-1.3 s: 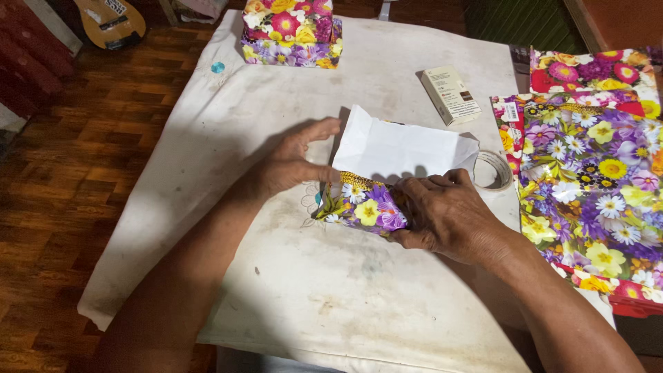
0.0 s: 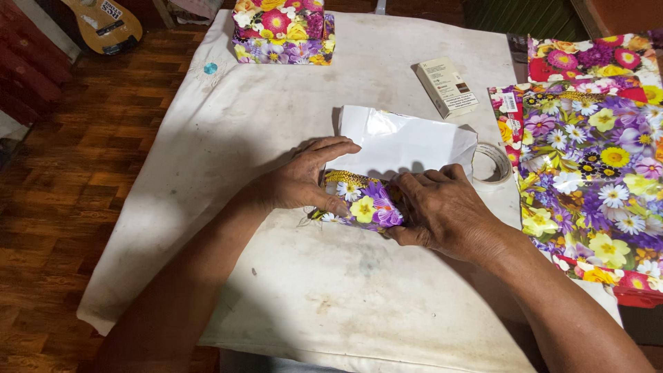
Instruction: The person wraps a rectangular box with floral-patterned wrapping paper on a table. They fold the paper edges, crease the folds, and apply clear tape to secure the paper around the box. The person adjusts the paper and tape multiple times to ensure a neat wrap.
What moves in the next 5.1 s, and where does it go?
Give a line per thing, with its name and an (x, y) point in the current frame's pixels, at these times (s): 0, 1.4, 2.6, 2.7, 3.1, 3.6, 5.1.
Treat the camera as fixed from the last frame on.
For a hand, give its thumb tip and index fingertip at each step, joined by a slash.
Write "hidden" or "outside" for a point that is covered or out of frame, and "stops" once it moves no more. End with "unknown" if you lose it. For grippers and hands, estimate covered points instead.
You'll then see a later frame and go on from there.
box in purple floral wrapping paper: (388, 186) (398, 179) (408, 188) (407, 188) (399, 186) (398, 188) (384, 192)
left hand: (342, 212)/(358, 149) (381, 226)/(389, 207) (385, 225)/(392, 206) (384, 225)/(391, 206) (383, 227)/(392, 207) (381, 238)/(389, 208) (364, 199)/(351, 160)
right hand: (388, 243)/(395, 182) (389, 239)/(394, 181) (446, 228)/(450, 192) (451, 224)/(465, 197) (417, 209)/(430, 187) (405, 195)/(406, 191) (388, 189)/(395, 195)

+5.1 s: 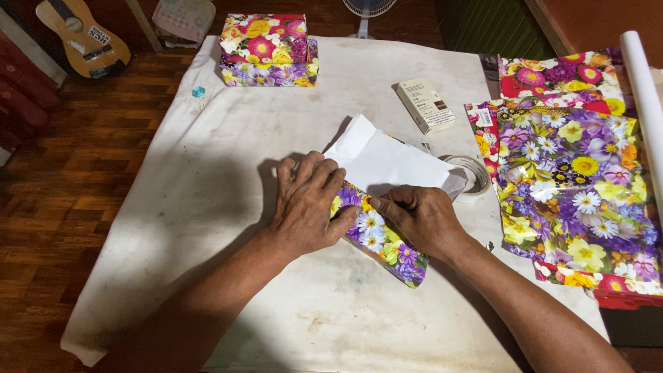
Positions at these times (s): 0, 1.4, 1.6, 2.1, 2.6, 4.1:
box in purple floral wrapping paper: (371, 205) (360, 211) stops
left hand: (352, 212)/(339, 175) (333, 200)/(332, 199) (332, 195)/(335, 193) (332, 202)/(332, 204) (319, 203)/(322, 199) (347, 205)/(349, 199)
right hand: (375, 202)/(382, 207) (371, 217)/(374, 216) stops

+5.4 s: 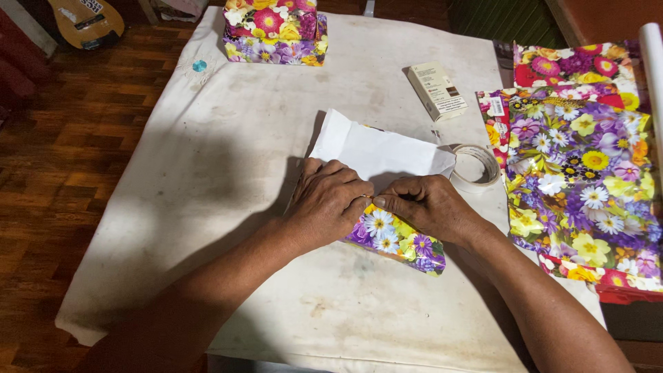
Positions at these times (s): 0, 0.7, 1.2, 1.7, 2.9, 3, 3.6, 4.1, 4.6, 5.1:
left hand: (364, 201)/(366, 198) (365, 204)/(367, 198) (367, 207)/(371, 200) (361, 205)/(370, 202) (356, 207)/(364, 211) (356, 207)/(363, 213) (355, 205)/(367, 205) stops
right hand: (379, 204)/(382, 205) (402, 152)/(406, 131) (384, 136)/(395, 143) (385, 141)/(390, 140) (389, 166)/(391, 152) (392, 174)/(394, 157) (379, 238)/(380, 220) (351, 259)/(372, 214) (360, 257)/(372, 212) (366, 256)/(367, 208)

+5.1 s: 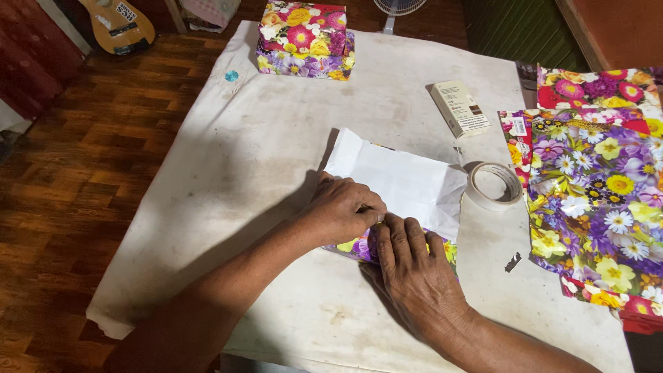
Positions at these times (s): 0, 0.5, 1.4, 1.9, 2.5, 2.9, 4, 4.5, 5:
box in purple floral wrapping paper: (387, 213) (386, 211) (378, 207) (378, 208) (380, 202) (381, 198) (383, 208) (389, 196) (386, 193)
left hand: (380, 216)/(380, 218) (379, 215)/(381, 216) (373, 189)/(361, 189) (369, 184)/(356, 198) (349, 146)/(363, 191) (339, 137)/(361, 184) (349, 175)/(356, 174) (330, 134)/(357, 163) (365, 180)/(350, 151)
right hand: (382, 268)/(386, 220) (372, 265)/(388, 222) (372, 259)/(388, 212) (375, 262)/(386, 216) (386, 248)/(390, 214) (401, 235)/(392, 204) (381, 248)/(394, 221) (395, 225)/(396, 207) (396, 221)/(395, 204)

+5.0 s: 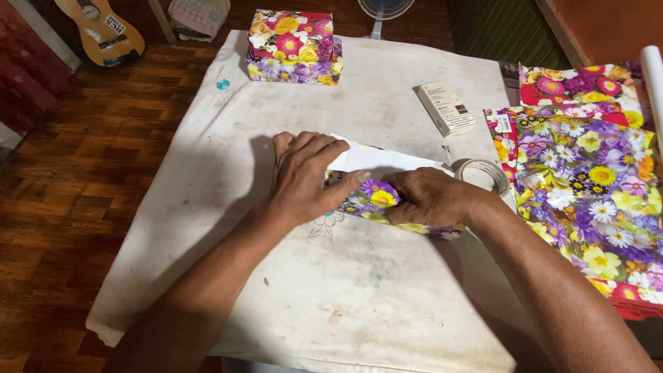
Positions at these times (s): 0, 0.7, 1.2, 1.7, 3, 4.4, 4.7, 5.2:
left hand: (360, 178)/(345, 151) (374, 213)/(364, 180) (370, 207)/(365, 178) (374, 192)/(363, 165) (360, 176)/(355, 156) (374, 195)/(363, 168) (380, 203)/(372, 173) (376, 211)/(374, 179)
right hand: (393, 217)/(391, 201) (390, 225)/(385, 205) (390, 223)/(389, 205) (395, 210)/(381, 194) (392, 191)/(392, 171) (400, 225)/(414, 178) (414, 206)/(420, 185) (409, 225)/(418, 191)

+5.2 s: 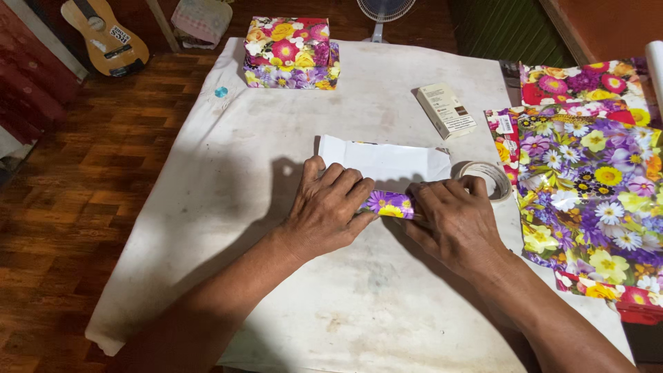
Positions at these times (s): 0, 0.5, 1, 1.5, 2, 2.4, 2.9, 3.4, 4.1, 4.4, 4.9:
box in purple floral wrapping paper: (387, 192) (385, 173) (385, 174) (384, 175) (391, 198) (392, 206) (385, 205) (385, 220) (363, 225) stops
left hand: (374, 217)/(370, 185) (359, 193)/(362, 176) (348, 198)/(359, 178) (354, 200)/(362, 174) (366, 226)/(366, 195) (388, 238)/(381, 190) (392, 229)/(394, 203) (377, 230)/(387, 213) (378, 223)/(357, 225) stops
right hand: (408, 231)/(416, 196) (413, 207)/(413, 178) (397, 217)/(404, 187) (405, 215)/(408, 179) (418, 231)/(424, 215) (412, 240)/(403, 201) (393, 247)/(407, 228) (421, 201)/(422, 191) (387, 189)/(400, 188) (384, 183)/(401, 191) (377, 191)/(397, 198)

